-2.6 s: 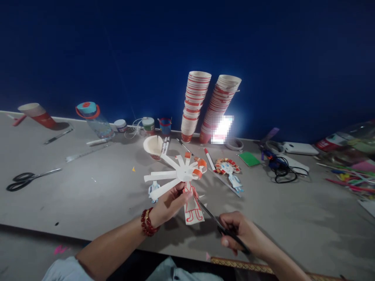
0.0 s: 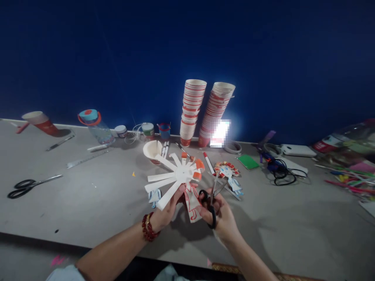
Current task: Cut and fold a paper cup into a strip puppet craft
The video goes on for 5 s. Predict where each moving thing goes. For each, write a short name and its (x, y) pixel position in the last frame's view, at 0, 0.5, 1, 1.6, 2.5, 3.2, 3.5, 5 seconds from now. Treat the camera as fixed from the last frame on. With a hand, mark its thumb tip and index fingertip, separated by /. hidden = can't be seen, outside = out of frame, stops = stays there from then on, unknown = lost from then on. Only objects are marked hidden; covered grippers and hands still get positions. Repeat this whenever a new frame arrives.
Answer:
black-handled scissors: (212, 199) (216, 200) (216, 199) (214, 198) (201, 233) (198, 222) stops
left hand: (184, 185)/(196, 187) (193, 200)/(196, 189) (192, 196)/(189, 195) (194, 190)/(190, 195) (187, 183)/(185, 188) (186, 185)/(186, 192) stops
right hand: (194, 210)/(202, 196) (199, 211)/(207, 198) (201, 210)/(207, 199) (200, 206)/(207, 197) (197, 241)/(201, 248) (191, 227)/(195, 235) (192, 225)/(195, 233) (191, 227)/(198, 235)

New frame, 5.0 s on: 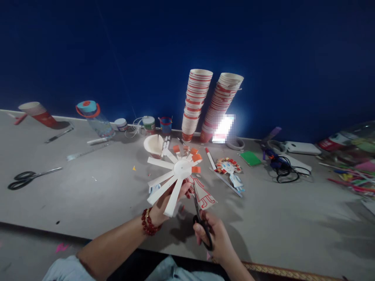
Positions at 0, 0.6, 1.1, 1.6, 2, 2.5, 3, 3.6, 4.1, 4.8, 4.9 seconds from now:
paper cup puppet with white radiating strips: (182, 170) (185, 171) (184, 171) (186, 172) (187, 172) (187, 172) (188, 173) stops
black-handled scissors: (200, 219) (201, 220) (207, 225) stops
right hand: (192, 223)/(199, 230) (194, 225)/(200, 229) (205, 233)/(209, 242) (207, 234)/(208, 245) (208, 235)/(207, 246) (205, 236)/(206, 245) (203, 238)/(208, 244) (201, 239)/(212, 244) stops

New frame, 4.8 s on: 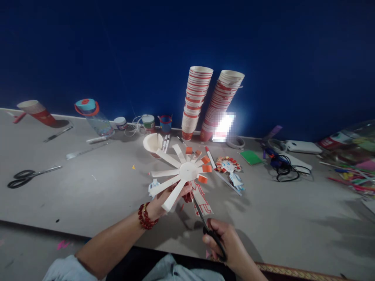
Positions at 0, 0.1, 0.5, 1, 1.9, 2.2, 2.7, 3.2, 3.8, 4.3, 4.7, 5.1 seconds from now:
paper cup puppet with white radiating strips: (189, 173) (189, 172) (187, 173) (187, 174) (187, 174) (186, 172) (181, 169) stops
right hand: (201, 238)/(211, 243) (200, 238)/(211, 242) (200, 238)/(211, 242) (199, 238)/(213, 241) (203, 237)/(211, 241) (201, 237)/(206, 243) (203, 236)/(203, 243) (201, 230)/(202, 237) (202, 230)/(203, 237) (202, 230)/(204, 236) (202, 229)/(208, 235) (202, 231)/(211, 235)

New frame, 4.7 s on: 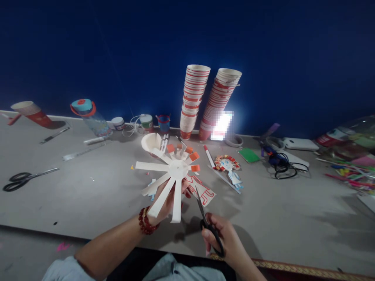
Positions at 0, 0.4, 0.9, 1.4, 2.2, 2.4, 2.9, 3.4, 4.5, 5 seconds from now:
right hand: (201, 228)/(207, 234) (201, 230)/(210, 234) (201, 231)/(213, 234) (201, 230)/(215, 234) (202, 233)/(215, 235) (202, 231)/(216, 234) (203, 233)/(216, 234) (203, 237)/(217, 236) (204, 237)/(220, 236) (209, 239)/(214, 241)

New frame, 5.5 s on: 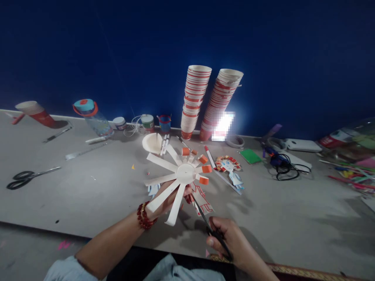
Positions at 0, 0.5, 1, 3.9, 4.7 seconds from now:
paper cup puppet with white radiating strips: (186, 175) (186, 175) (186, 175) (176, 169) (174, 167)
black-handled scissors: (210, 229) (210, 229) (211, 230) (234, 199) (214, 228)
left hand: (191, 188)/(190, 197) (193, 188)/(187, 197) (192, 189)/(186, 198) (188, 179)/(185, 185) (186, 176)/(185, 184)
right hand: (205, 243)/(219, 240) (207, 241)/(217, 242) (206, 240)/(217, 243) (222, 199)/(231, 190) (208, 242)/(217, 243)

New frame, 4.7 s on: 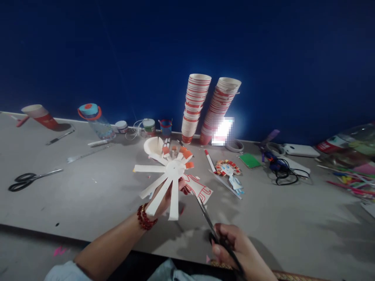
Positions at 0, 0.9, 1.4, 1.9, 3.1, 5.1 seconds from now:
paper cup puppet with white radiating strips: (175, 171) (188, 182) (190, 185) (191, 185) (191, 185) hidden
black-handled scissors: (214, 233) (229, 236) (225, 232) stops
left hand: (187, 180)/(185, 187) (193, 198)/(190, 204) (194, 201)/(189, 207) stops
right hand: (209, 247)/(218, 248) (226, 257)/(246, 246) (223, 252)/(243, 244) (223, 252)/(242, 242) (220, 250)/(240, 242) (217, 249)/(238, 246)

